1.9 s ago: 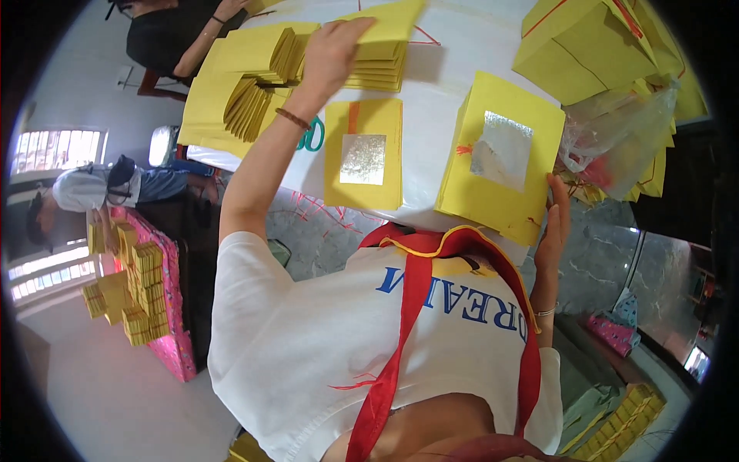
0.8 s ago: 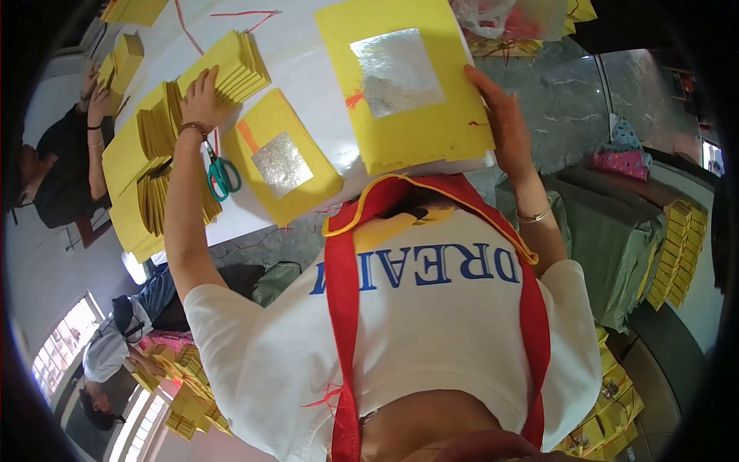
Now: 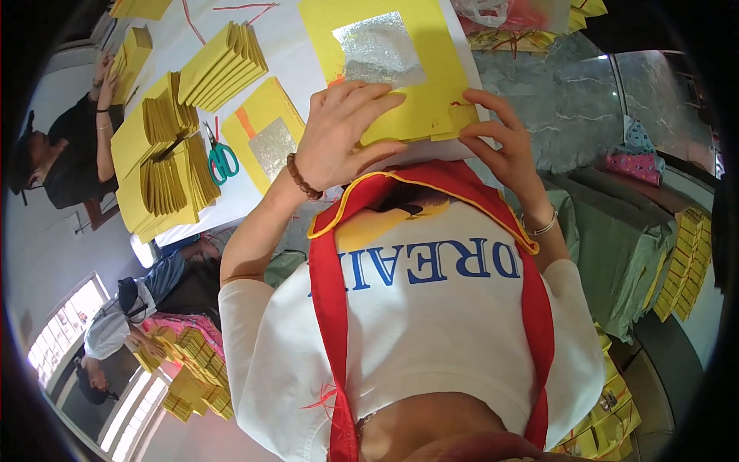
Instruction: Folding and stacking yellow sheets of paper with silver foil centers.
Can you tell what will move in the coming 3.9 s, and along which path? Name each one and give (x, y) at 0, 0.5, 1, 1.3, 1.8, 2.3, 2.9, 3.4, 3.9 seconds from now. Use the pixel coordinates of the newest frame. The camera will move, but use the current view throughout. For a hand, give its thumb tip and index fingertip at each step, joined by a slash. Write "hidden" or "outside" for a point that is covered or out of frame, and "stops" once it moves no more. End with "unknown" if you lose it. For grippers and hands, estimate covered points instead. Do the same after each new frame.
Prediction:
left hand: (395, 141)/(399, 100) (366, 103)/(368, 99) (372, 118)/(373, 116) (379, 129)/(380, 127) (364, 113)/(371, 110) (339, 96)/(346, 93) (332, 98)/(337, 91) (322, 95)/(322, 88) (367, 129)/(373, 125)
right hand: (466, 140)/(467, 133) (466, 137)/(470, 128) (468, 115)/(477, 76) (469, 101)/(474, 68) (462, 104)/(464, 69) (457, 101)/(458, 66) (453, 94)/(453, 72) (444, 96)/(448, 66) (468, 95)/(468, 66)

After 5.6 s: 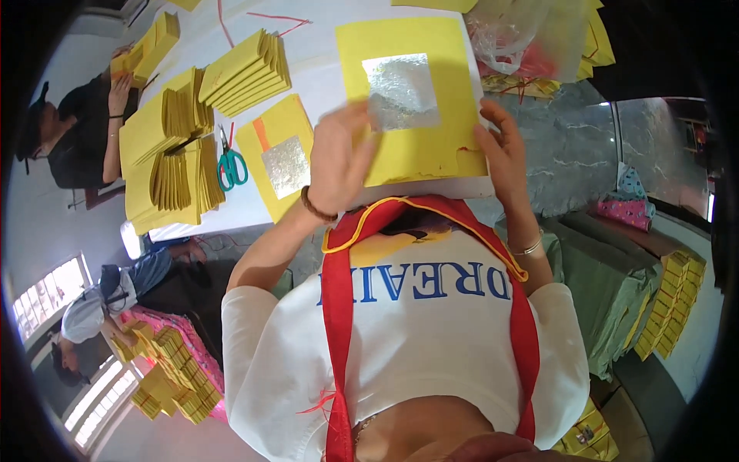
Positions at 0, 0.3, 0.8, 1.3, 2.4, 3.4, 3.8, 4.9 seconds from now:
left hand: (384, 148)/(378, 124) (316, 86)/(342, 75) (321, 77)/(341, 67) (338, 73)/(344, 58) (442, 88)/(448, 73) (434, 79)/(436, 74) stops
right hand: (478, 130)/(482, 106) (494, 86)/(481, 69) (486, 90)/(469, 71) (481, 88)/(466, 69) (456, 101)/(462, 68) (462, 131)/(468, 99) (449, 136)/(472, 82) (491, 120)/(464, 103)

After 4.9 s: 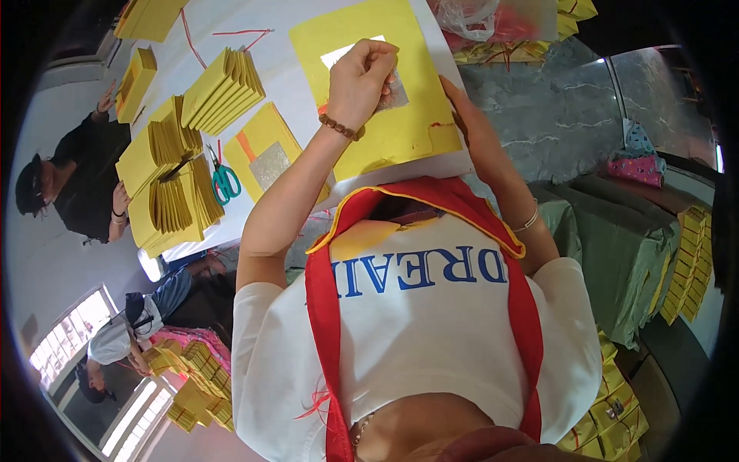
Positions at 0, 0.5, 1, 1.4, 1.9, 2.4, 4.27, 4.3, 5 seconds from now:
left hand: (391, 55)/(394, 54) (410, 48)/(388, 42) (410, 57)/(390, 39) (393, 60)/(383, 38) (389, 54)/(389, 45) (388, 55)/(389, 53) (380, 52)/(386, 48) stops
right hand: (458, 90)/(431, 78) (504, 59)/(456, 44) (490, 25)/(448, 12) (477, 42)/(437, 35) (481, 51)/(444, 39) (467, 67)/(432, 59) (442, 86)/(427, 71) (442, 85)/(426, 71) (431, 106)/(423, 74)

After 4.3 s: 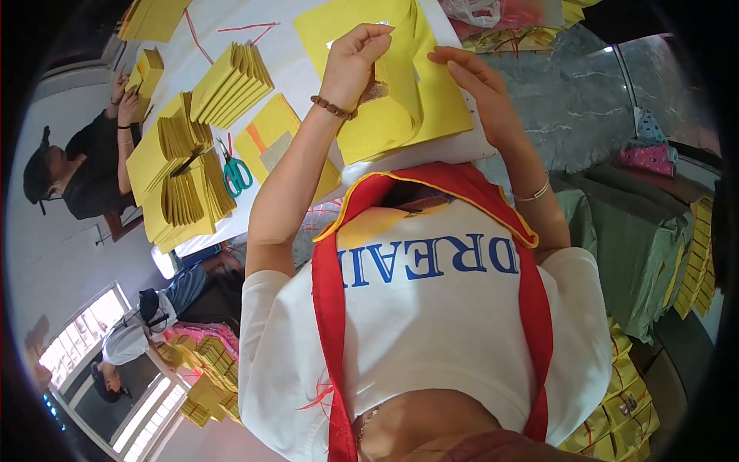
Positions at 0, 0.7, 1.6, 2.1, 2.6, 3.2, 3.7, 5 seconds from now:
right hand: (450, 67)/(434, 53) (440, 89)/(430, 57) (453, 65)/(442, 46) (456, 60)/(438, 46) (460, 59)/(437, 58) (451, 65)/(436, 61) (451, 75)/(436, 52) (449, 61)/(441, 46)

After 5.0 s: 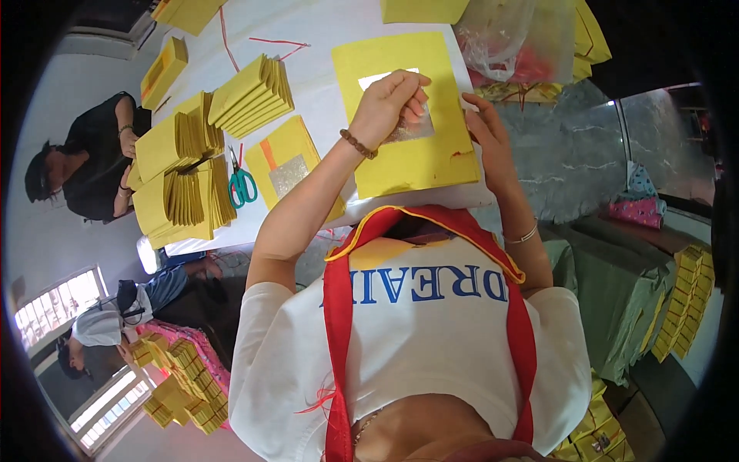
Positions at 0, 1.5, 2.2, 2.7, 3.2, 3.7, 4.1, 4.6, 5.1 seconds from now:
left hand: (412, 82)/(428, 86) (368, 144)/(368, 149) (361, 114)/(372, 122) (363, 142)/(368, 145) (368, 149)/(369, 156) (366, 141)/(369, 148) (372, 169)/(374, 119) (369, 141)/(381, 120) (360, 139)/(379, 120)
right hand: (466, 114)/(460, 98) (476, 108)/(450, 121) (484, 108)/(463, 100) (466, 114)/(454, 104) (497, 120)/(452, 111) (449, 138)/(445, 105) (453, 128)/(445, 108) (456, 136)/(451, 122) (463, 122)/(472, 88)

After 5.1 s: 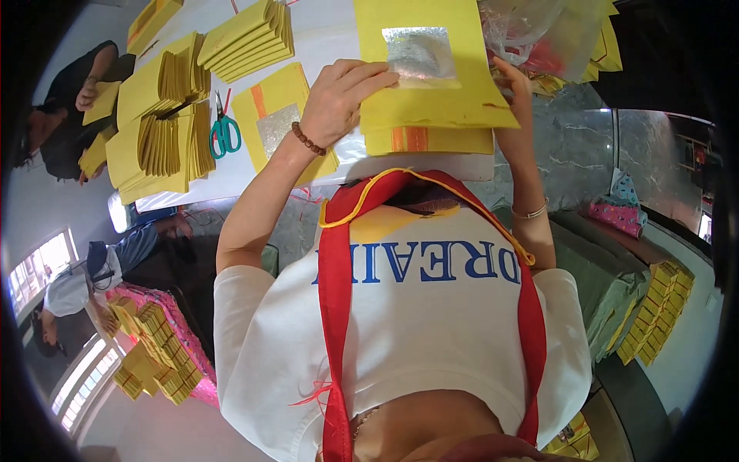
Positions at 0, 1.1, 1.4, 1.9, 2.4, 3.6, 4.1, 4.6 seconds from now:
sheaf of yellow sheets with silver foil center: (421, 59) (437, 35) (462, 44) (481, 60) (480, 61) (478, 62) (450, 37) (451, 39)
left hand: (369, 92)/(394, 75) (351, 41)/(364, 25) (383, 36)/(408, 27) (428, 40)/(445, 34) (431, 44)/(450, 35) (424, 37)/(438, 17) (419, 40)/(428, 20) (415, 23)/outside
right hand: (479, 93)/(495, 62) (494, 55)/(477, 31) (500, 62)/(484, 34) (503, 65)/(492, 36) (502, 64)/(487, 36) (513, 59)/(512, 28) (497, 53)/(516, 23) (493, 55)/(501, 23)

